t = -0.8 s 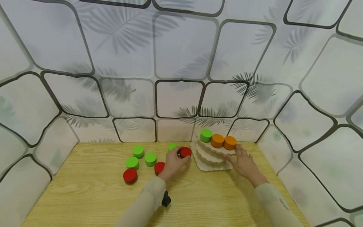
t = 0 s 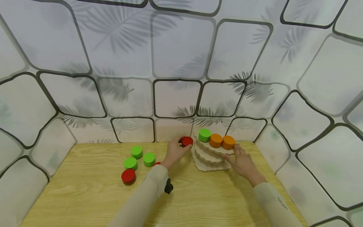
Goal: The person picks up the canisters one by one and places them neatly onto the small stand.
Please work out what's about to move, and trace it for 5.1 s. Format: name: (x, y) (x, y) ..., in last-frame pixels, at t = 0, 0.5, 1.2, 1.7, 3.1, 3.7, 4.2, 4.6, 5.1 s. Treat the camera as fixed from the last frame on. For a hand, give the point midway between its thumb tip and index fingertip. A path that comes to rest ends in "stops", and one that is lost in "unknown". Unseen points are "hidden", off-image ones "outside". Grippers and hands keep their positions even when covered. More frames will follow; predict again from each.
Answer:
red round canister: (187, 142) (190, 137) (190, 131) (193, 129) (199, 127) stops
left hand: (188, 141) (190, 135) (191, 128) (193, 126) (196, 126) (190, 128) (180, 140) (169, 148) (151, 156)

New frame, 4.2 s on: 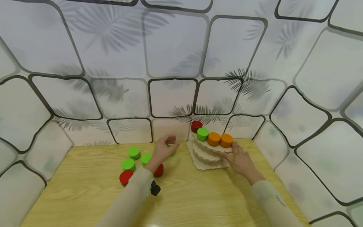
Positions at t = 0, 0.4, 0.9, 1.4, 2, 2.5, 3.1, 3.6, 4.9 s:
left hand: (178, 140) (167, 149) (148, 156) (127, 165) (117, 171) (119, 174) (123, 175) (125, 175) (127, 174)

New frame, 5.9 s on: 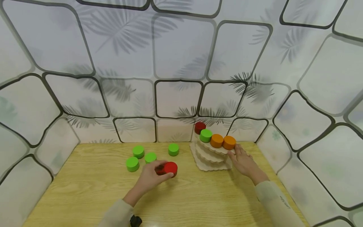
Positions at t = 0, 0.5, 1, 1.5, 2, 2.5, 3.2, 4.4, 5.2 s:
red round canister: (171, 169) (185, 168) (199, 167) (207, 162) (210, 159) (213, 157) (215, 156) stops
left hand: (171, 168) (186, 167) (200, 166) (209, 162) (213, 158) (214, 156) (216, 154) (213, 154) (188, 154)

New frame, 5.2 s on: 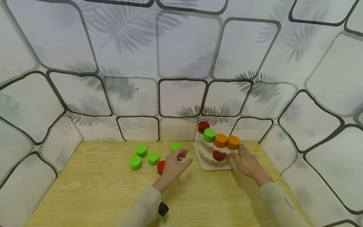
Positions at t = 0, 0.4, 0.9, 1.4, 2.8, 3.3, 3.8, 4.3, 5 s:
red round canister: (161, 167) (161, 167) (161, 167) (161, 167) (163, 168) (172, 164) (185, 158) (196, 154) (200, 152)
left hand: (191, 154) (176, 157) (167, 160) (166, 163) (165, 166) (173, 162) (187, 156) (197, 152) (201, 151)

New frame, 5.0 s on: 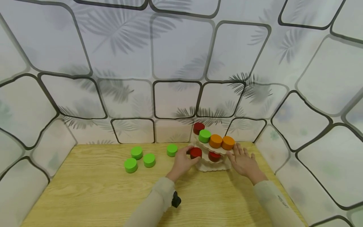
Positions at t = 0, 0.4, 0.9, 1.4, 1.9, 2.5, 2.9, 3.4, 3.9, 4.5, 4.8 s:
red round canister: (196, 153) (198, 152) (200, 152) (201, 152) (201, 151) stops
left hand: (197, 151) (199, 150) (202, 150) (202, 150) (203, 149) (204, 148) (204, 148) (204, 148) (189, 148) (159, 150) (144, 152)

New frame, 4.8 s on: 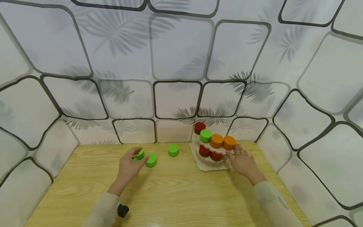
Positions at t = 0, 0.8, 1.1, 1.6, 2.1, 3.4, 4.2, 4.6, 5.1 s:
green round canister: (132, 165) (132, 165) (132, 165) (132, 164) (132, 164) (152, 153) (182, 148) (190, 148) (194, 147)
left hand: (145, 153) (132, 159) (132, 160) (133, 161) (133, 163) (152, 152) (182, 147) (191, 147) (194, 145)

